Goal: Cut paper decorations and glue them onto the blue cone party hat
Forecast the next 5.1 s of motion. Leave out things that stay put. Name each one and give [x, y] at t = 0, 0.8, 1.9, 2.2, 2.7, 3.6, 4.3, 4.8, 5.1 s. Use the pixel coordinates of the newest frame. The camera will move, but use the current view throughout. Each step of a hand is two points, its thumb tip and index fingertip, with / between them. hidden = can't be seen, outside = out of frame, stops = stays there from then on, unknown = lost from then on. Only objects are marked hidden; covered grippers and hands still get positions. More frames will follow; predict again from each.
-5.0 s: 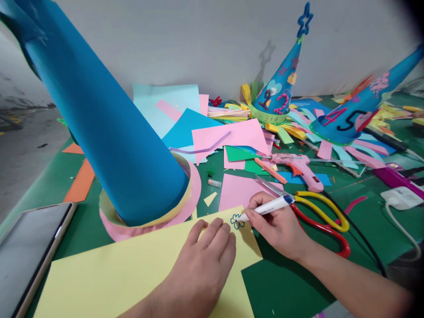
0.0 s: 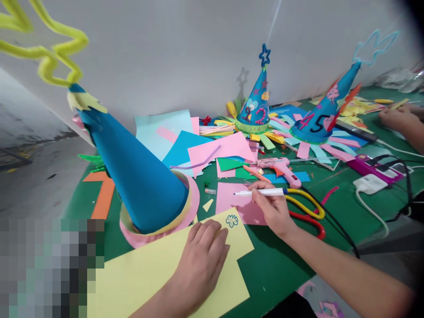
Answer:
white marker with blue end: [262, 193] [268, 190] [237, 218] [236, 228] [236, 237] [247, 189] [238, 182] stops
clear marker cap: hidden [212, 217] [212, 227] [208, 240] [210, 244] [224, 180] [225, 171] stops
left hand: [223, 246]/[229, 235] [218, 214]/[223, 214] [210, 229]/[217, 217] [208, 226]/[211, 217] [205, 234]/[213, 224] [217, 232]/[222, 234] [222, 233]/[223, 246] [212, 224]/[215, 210] [211, 222]/[216, 215]
right hand: [255, 192]/[250, 193] [261, 190]/[260, 192] [229, 219]/[227, 224] [228, 229]/[228, 233] [229, 238]/[227, 240] [244, 192]/[240, 185] [237, 206]/[229, 198] [237, 207]/[229, 198] [252, 204]/[243, 194]

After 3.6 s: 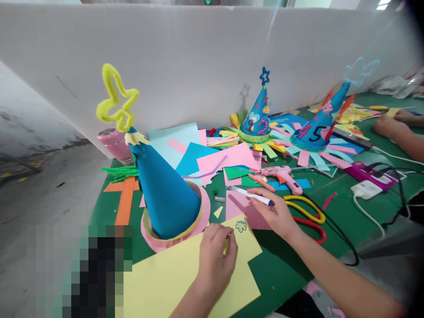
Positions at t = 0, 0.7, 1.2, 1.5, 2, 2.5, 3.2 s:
white marker with blue end: [255, 197] [246, 191] stops
red and yellow scissors: [298, 212] [298, 212] [298, 212] [298, 212] [298, 212] [296, 213] [280, 217]
left hand: [231, 236]/[235, 237] [235, 236]/[236, 248] [225, 229]/[227, 216] stops
right hand: [253, 200]/[248, 193] [246, 212]/[239, 204] [247, 213]/[239, 205] [260, 211]/[252, 202] [307, 216]/[300, 208] [309, 215]/[303, 213] [283, 211]/[269, 203]

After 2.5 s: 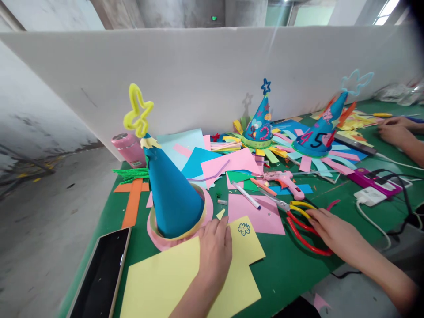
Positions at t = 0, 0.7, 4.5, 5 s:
large yellow paper sheet: [191, 276] [191, 276] [134, 293] [143, 273]
red and yellow scissors: [295, 215] [277, 211] hidden hidden
left hand: [227, 228]/[229, 219] [227, 228]/[230, 219] [156, 288]/[140, 270] [159, 281]/[143, 259]
right hand: [311, 220]/[305, 218] [283, 214]/[270, 206] unknown

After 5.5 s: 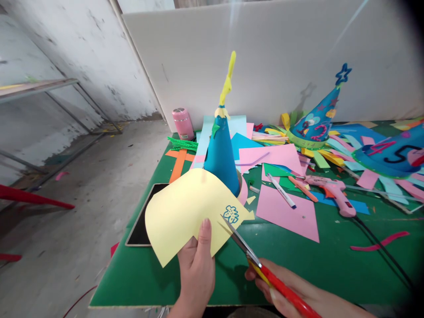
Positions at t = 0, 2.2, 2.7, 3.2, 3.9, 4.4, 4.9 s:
large yellow paper sheet: [190, 212] [180, 211] [247, 228] [323, 247] [295, 191] [278, 187] [277, 188]
red and yellow scissors: [262, 268] hidden [325, 233] [422, 243] [362, 218] [321, 273] hidden
left hand: [205, 222]/[196, 204] [186, 213]/[178, 201] unknown

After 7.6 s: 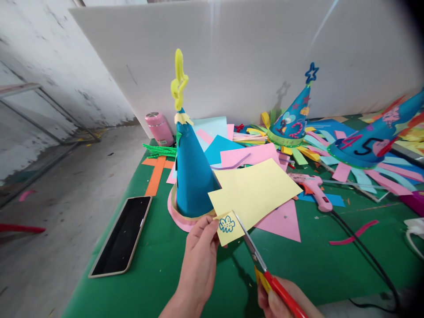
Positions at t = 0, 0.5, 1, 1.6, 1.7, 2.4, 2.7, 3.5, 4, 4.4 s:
red and yellow scissors: hidden hidden [275, 261] [284, 267] [288, 252] [271, 210] [271, 203] [273, 234] [266, 235] [266, 236]
small yellow paper piece with flower drawing: [228, 226] [233, 228] [237, 232] [222, 233] [226, 235] [250, 227] [252, 221] [228, 212] stops
left hand: [219, 219]/[221, 224] [222, 226]/[220, 244] [224, 233]/[224, 252] [211, 240]/[216, 256] [216, 242]/[222, 258] [244, 233]/[242, 241] [249, 229]/[245, 236] [230, 221]/[230, 228] stops

